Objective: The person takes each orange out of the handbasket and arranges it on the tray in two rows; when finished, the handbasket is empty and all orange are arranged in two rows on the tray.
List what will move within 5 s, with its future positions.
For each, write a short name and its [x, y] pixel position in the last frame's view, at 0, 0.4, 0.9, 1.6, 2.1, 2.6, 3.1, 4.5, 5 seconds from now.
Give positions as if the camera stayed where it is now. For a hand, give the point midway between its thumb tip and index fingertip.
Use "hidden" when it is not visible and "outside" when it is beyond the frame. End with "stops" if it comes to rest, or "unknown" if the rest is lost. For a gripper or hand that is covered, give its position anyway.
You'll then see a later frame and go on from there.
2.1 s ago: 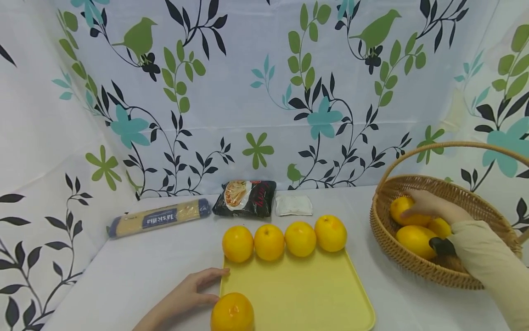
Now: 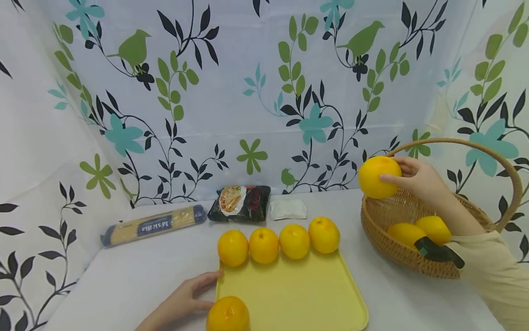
orange: [379, 177] [345, 193] [301, 252] [275, 300] [273, 311] stops
right hand: [381, 167] [346, 184] [299, 239] [272, 287] [269, 300] [268, 302] [266, 302] [334, 208] [396, 163]

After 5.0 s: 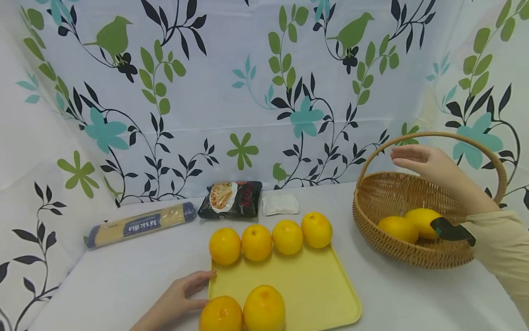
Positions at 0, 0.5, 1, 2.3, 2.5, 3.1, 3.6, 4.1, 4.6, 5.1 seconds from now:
orange: [398, 231] [398, 231] [398, 231] [396, 231] [398, 231] [400, 230] [396, 209] [398, 192] [400, 186] [391, 192]
right hand: [387, 157] [406, 168] [403, 182] [390, 221] [390, 226] [391, 224] [392, 203] [398, 186] [401, 181] [393, 187]

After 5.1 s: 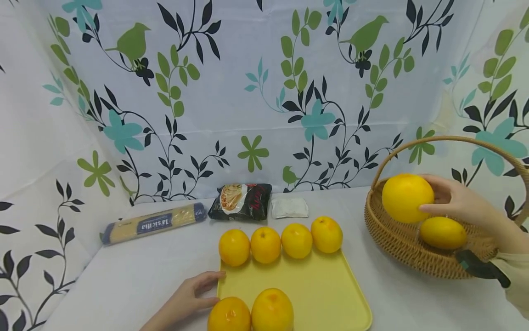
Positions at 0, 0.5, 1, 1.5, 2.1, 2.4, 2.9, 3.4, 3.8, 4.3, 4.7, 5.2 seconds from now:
orange: [407, 199] [374, 215] [348, 243] [323, 278] [320, 299] [318, 307] stops
right hand: [408, 192] [376, 211] [346, 238] [322, 271] [319, 292] [316, 299] [313, 301] [312, 301] [312, 298] [316, 287] [352, 238] [389, 194]

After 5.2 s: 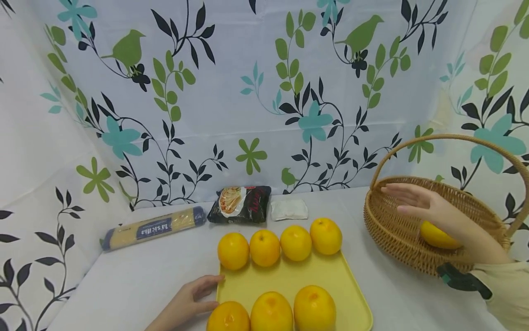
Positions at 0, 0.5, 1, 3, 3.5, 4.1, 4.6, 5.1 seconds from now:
orange: [441, 234] [441, 234] [441, 234] hidden hidden [427, 216] [424, 204] [425, 196]
right hand: [386, 195] [410, 169] [412, 175] unknown

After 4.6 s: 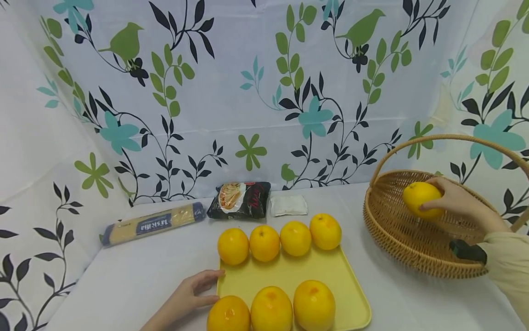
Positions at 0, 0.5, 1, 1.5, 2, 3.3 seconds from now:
orange: [423, 200] [425, 192] [427, 192] [425, 195] [412, 211] [359, 291]
right hand: [414, 194] [418, 186] [421, 185] [416, 188] [406, 206] [356, 281]

